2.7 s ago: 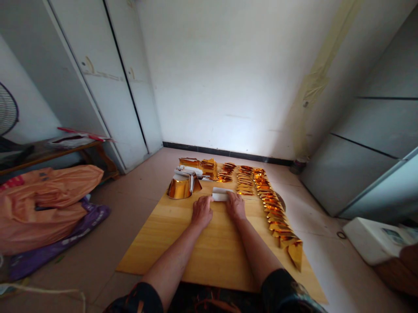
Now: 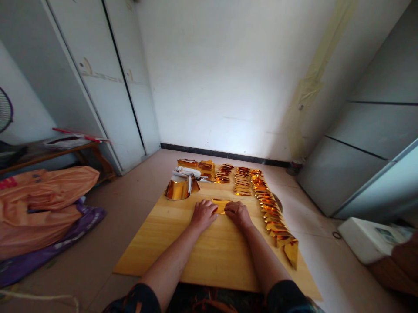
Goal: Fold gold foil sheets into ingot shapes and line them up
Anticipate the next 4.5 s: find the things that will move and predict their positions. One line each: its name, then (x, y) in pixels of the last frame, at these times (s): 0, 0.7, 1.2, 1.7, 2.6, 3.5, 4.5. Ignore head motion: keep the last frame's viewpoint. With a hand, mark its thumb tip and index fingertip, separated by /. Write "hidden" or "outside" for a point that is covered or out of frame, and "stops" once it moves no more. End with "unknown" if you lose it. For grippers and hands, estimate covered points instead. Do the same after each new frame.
right hand: (226, 210)/(223, 212) (227, 210)/(224, 211) (228, 209)/(227, 212) (229, 206)/(231, 211) (228, 204)/(229, 206) (221, 209)/(228, 207) (235, 207)/(231, 207)

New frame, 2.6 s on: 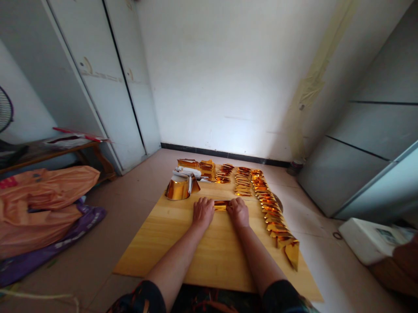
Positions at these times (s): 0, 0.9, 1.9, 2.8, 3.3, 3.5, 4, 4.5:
right hand: (229, 204)/(230, 205) (222, 209)/(228, 206) (235, 207)/(231, 206) (232, 213)/(230, 216) (234, 216)/(234, 209) (231, 214)/(236, 200) (231, 215)/(234, 205) (233, 218)/(229, 215)

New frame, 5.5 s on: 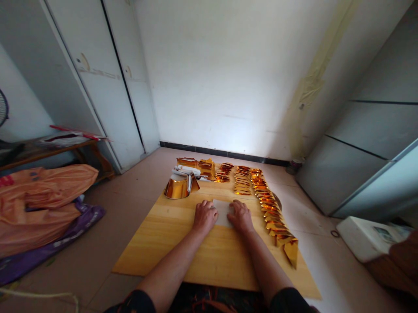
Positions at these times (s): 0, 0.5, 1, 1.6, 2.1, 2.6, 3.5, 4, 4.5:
left hand: (217, 213)/(217, 216) (216, 213)/(216, 215) (216, 213)/(215, 215) (219, 214)/(220, 216) (216, 217)/(218, 220) (219, 225)/(221, 220) (217, 223)/(220, 221) stops
right hand: (232, 214)/(229, 206) (231, 209)/(227, 201) (224, 215)/(222, 211) (221, 219)/(222, 215) (228, 222)/(227, 224) (227, 226)/(225, 222) (227, 221)/(225, 224) (227, 218)/(226, 221) (227, 218)/(227, 220)

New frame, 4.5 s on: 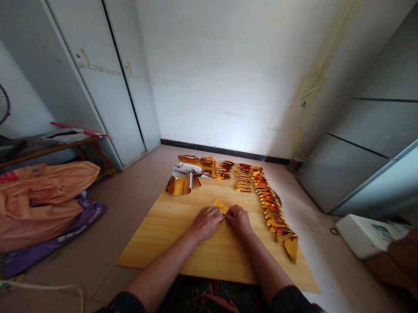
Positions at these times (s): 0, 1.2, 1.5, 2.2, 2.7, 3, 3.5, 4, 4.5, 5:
right hand: (228, 214)/(228, 217) (228, 217)/(224, 218) (226, 219)/(222, 223) (226, 223)/(223, 222) (224, 224)/(222, 221) (226, 223)/(223, 220) (225, 219)/(223, 220) (224, 215)/(225, 218) stops

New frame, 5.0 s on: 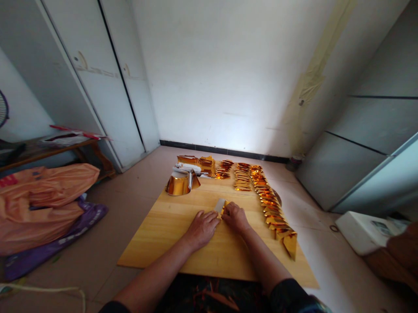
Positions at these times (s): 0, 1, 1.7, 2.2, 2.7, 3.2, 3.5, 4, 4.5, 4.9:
left hand: (215, 225)/(221, 221) (216, 214)/(215, 217) (213, 213)/(214, 217) (216, 219)/(216, 218) (217, 216)/(215, 218) (215, 221)/(219, 219) stops
right hand: (225, 214)/(226, 216) (225, 217)/(224, 217) (224, 220)/(224, 224) (224, 218)/(225, 222) (225, 220)/(224, 219) (230, 214)/(228, 217) (228, 212)/(228, 214) stops

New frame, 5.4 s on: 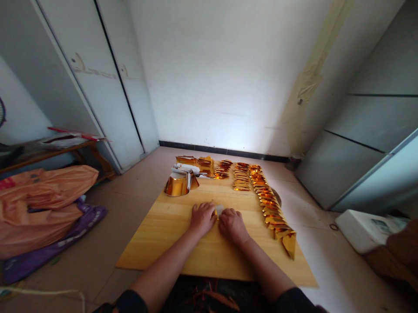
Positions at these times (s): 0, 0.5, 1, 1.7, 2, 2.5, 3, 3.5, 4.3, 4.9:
left hand: (214, 214)/(216, 212) (210, 217)/(215, 212) (210, 219)/(216, 210) (212, 219)/(216, 207) (212, 219)/(215, 209) (211, 220)/(215, 211) (212, 220)/(214, 214) (211, 219)/(212, 215) (214, 217)/(214, 212) (204, 216)/(210, 213)
right hand: (220, 222)/(220, 223) (220, 226)/(217, 221) (219, 221)/(217, 222) (218, 219)/(216, 221) (219, 215)/(218, 218) (216, 215)/(216, 217) (216, 215)/(217, 214) (219, 217)/(217, 211) (221, 218)/(216, 221) (216, 218)/(216, 220)

